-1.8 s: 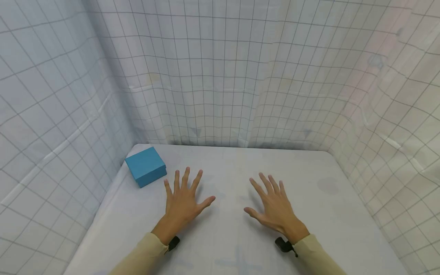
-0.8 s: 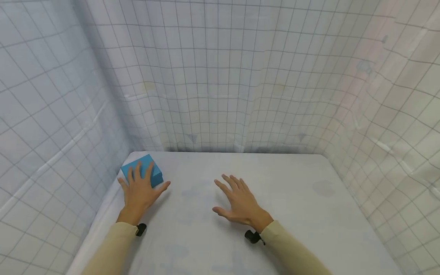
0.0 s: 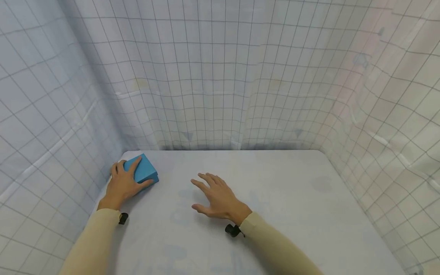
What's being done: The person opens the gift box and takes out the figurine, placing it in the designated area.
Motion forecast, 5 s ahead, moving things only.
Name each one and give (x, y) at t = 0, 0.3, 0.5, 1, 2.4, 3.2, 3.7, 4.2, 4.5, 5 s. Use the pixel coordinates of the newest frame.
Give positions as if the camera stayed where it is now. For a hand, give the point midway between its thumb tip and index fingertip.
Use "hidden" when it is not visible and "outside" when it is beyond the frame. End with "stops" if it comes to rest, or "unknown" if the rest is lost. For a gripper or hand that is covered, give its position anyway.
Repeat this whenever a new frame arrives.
blue gift box lid: (138, 169) (139, 169) (142, 171) (152, 175) (184, 187) (202, 196) (211, 199) (219, 202) (226, 203) (227, 204)
blue gift box base: (144, 180) (144, 180) (147, 182) (155, 188) (186, 200) (203, 209) (212, 213) (219, 216) (226, 217) (227, 218)
left hand: (139, 168) (139, 169) (142, 170) (148, 175) (177, 188) (196, 196) (201, 199) (209, 202) (214, 202) (215, 203)
right hand: (185, 192) (180, 193) (178, 195) (175, 194) (184, 193) (199, 196) (209, 201) (219, 204) (225, 205) (226, 206)

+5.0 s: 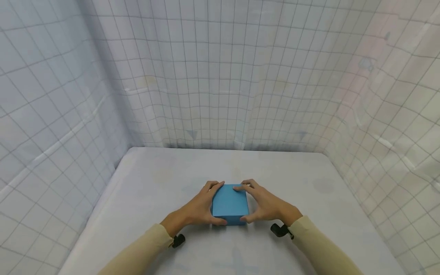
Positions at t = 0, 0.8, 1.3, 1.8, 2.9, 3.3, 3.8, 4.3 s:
blue gift box lid: (230, 201) (233, 200) (234, 197) (232, 189) (212, 174) (201, 173) (193, 172) (190, 178)
left hand: (218, 200) (221, 199) (223, 196) (219, 187) (193, 166) (182, 165) (174, 169) (170, 173)
right hand: (229, 203) (232, 202) (233, 198) (231, 191) (219, 168) (209, 166) (201, 173) (198, 180)

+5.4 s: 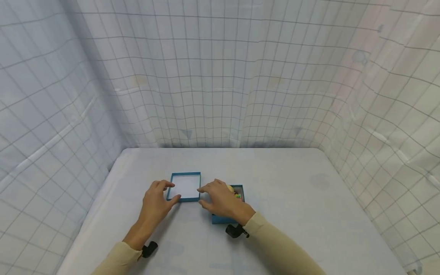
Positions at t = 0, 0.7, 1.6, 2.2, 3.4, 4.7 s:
left hand: (169, 192) (196, 192) (217, 199) stops
right hand: (192, 196) (205, 189) (217, 191) (217, 194) (217, 194) (217, 191)

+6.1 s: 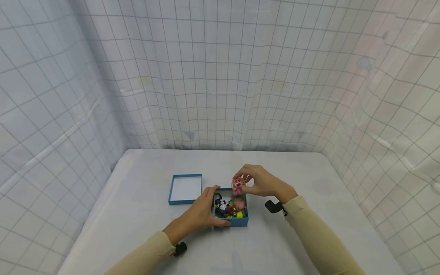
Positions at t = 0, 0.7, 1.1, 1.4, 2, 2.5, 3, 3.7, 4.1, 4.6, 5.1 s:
pink bear figurine: (238, 186) (246, 180) (250, 180) (251, 183) (255, 188) stops
right hand: (231, 183) (239, 178) (244, 177) (245, 180) (248, 184) (247, 184) (248, 182) (243, 180) (238, 182) (231, 188) (224, 196)

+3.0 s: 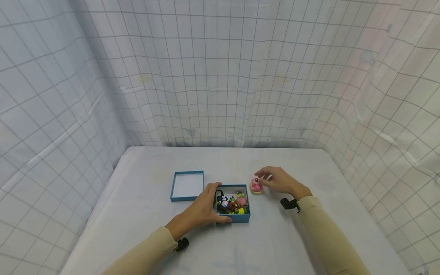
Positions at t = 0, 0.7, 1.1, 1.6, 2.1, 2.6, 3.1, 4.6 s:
right hand: (250, 179) (245, 177) (240, 179) (232, 185) (226, 193) (220, 201) (217, 204) (216, 206)

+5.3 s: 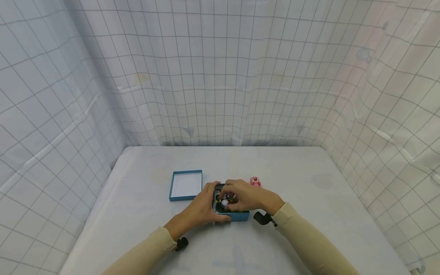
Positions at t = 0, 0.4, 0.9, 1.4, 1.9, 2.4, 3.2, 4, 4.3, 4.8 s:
navy and white figurine: (225, 202) (226, 201) (229, 200) (230, 199) (231, 198) (231, 196) (237, 189) (246, 183) (249, 182) (254, 181)
right hand: (216, 204) (217, 203) (217, 202) (218, 202) (220, 200) (219, 197) (226, 191) (235, 186) (238, 185) (243, 183)

